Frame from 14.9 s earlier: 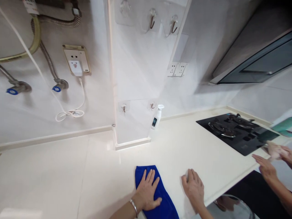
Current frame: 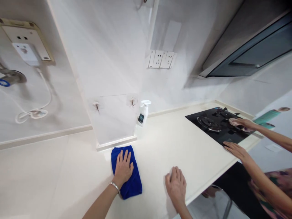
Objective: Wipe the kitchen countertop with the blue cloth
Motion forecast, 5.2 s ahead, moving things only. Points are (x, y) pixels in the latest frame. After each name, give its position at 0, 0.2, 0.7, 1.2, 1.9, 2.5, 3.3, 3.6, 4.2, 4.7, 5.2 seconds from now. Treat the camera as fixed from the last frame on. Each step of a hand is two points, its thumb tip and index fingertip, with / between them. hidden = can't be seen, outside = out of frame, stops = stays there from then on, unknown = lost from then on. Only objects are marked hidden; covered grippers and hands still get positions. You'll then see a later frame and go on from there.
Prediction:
blue cloth: (126, 171) (133, 167) (144, 161) (140, 187) (136, 199) (97, 217) outside outside (59, 189) (59, 198) outside
left hand: (131, 163)/(131, 153) (137, 160)/(138, 150) (149, 156)/(151, 147) (145, 180)/(145, 167) (141, 192)/(141, 176) (103, 204)/(105, 187) (95, 212)/(92, 194) (90, 211)/(89, 193) (71, 178)/(66, 170) (70, 187)/(64, 178) outside/(68, 207)
right hand: (169, 176)/(174, 169) (169, 176)/(174, 168) (169, 175)/(174, 167) (170, 177)/(175, 169) (169, 178)/(175, 170) (170, 178)/(175, 170) (170, 179)/(175, 171) (170, 179)/(175, 171) (170, 179)/(175, 170) (170, 179)/(175, 171) (170, 182)/(174, 171)

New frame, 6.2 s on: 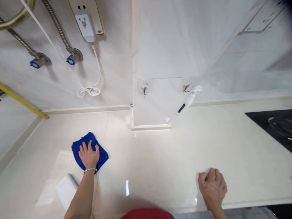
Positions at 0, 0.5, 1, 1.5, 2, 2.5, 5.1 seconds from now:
blue cloth: (90, 152) (86, 148) (97, 156) (119, 168) (124, 169) (121, 151) (118, 140)
left hand: (96, 145)/(90, 141) (94, 142)/(88, 138) (106, 150)/(99, 144) (126, 164)/(124, 153) (131, 165)/(131, 153) (128, 148)/(126, 138) (124, 137)/(123, 130)

